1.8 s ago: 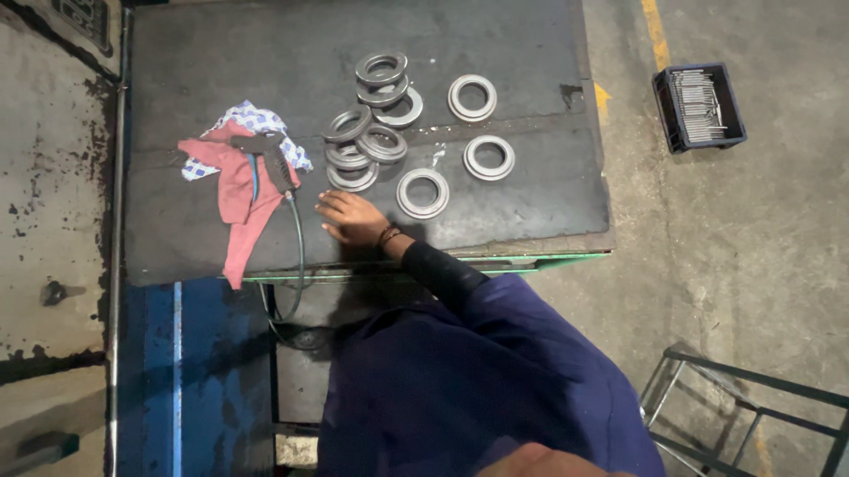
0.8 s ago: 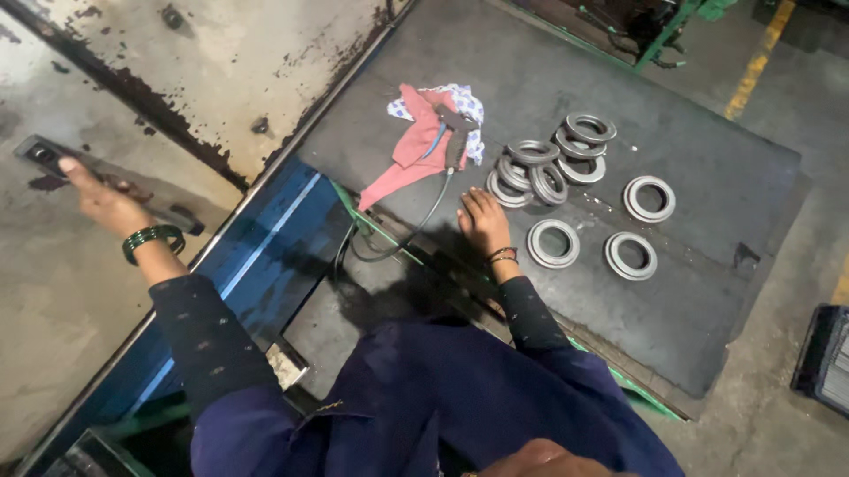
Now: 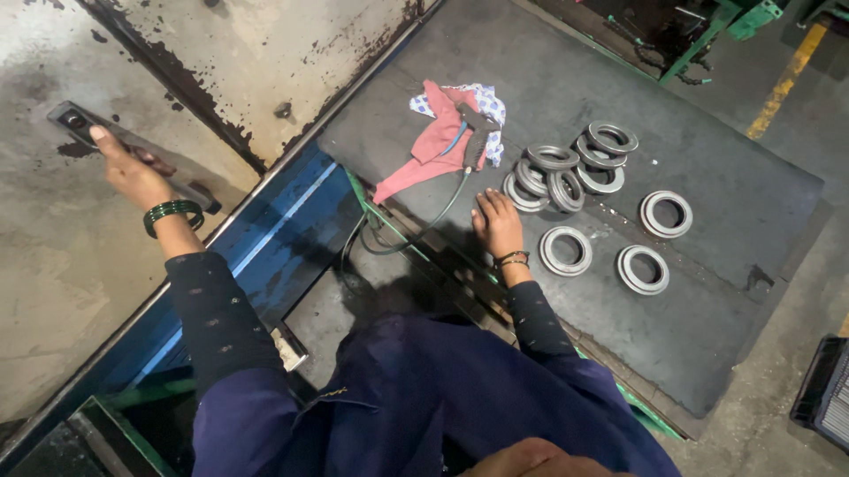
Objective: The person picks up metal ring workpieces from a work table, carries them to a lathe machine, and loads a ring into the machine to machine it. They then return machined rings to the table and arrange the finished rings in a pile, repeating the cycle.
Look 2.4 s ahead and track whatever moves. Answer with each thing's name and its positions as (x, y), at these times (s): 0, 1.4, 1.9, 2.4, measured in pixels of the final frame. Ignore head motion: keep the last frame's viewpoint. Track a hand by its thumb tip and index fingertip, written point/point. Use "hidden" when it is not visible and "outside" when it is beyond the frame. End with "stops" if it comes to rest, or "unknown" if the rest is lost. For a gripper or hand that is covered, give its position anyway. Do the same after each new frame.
right hand: (474, 211)/(479, 193) (473, 212)/(477, 194) (481, 215)/(483, 200) (544, 254)/(558, 243)

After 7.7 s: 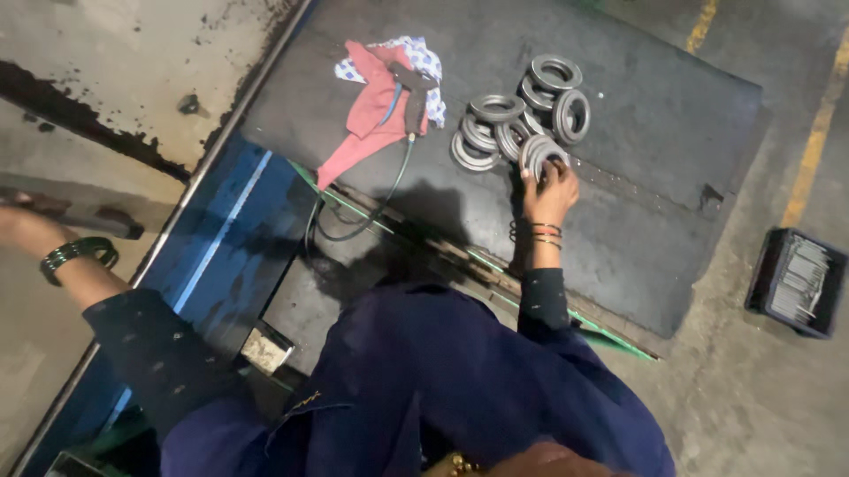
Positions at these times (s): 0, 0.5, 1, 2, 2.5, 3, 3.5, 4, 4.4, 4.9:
machined steel ring: (549, 162) (553, 166) (556, 170) (547, 156) (546, 156) (561, 175) (561, 175) (555, 166) stops
right hand: (526, 171)/(546, 160) (556, 127)/(587, 108) (473, 114)/(500, 78) (527, 142)/(552, 129) (526, 144)/(551, 130) (526, 107)/(566, 97) (524, 97)/(555, 83) (535, 156)/(565, 143) (537, 155)/(565, 145) (537, 156)/(567, 152)

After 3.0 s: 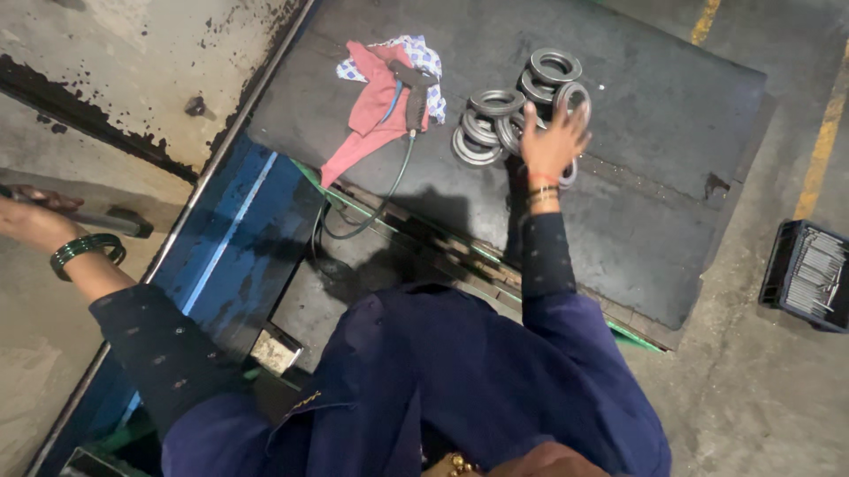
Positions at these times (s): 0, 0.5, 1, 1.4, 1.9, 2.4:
machined steel ring: (562, 170) (562, 170) (557, 159) stops
left hand: outside/(10, 173) outside outside/(8, 174) outside outside/(16, 170) outside/(27, 181)
right hand: (527, 101)/(567, 90) (524, 91)/(555, 76) (537, 150)/(566, 136) (539, 149)/(567, 138) (539, 150)/(569, 146) (540, 146)/(559, 147)

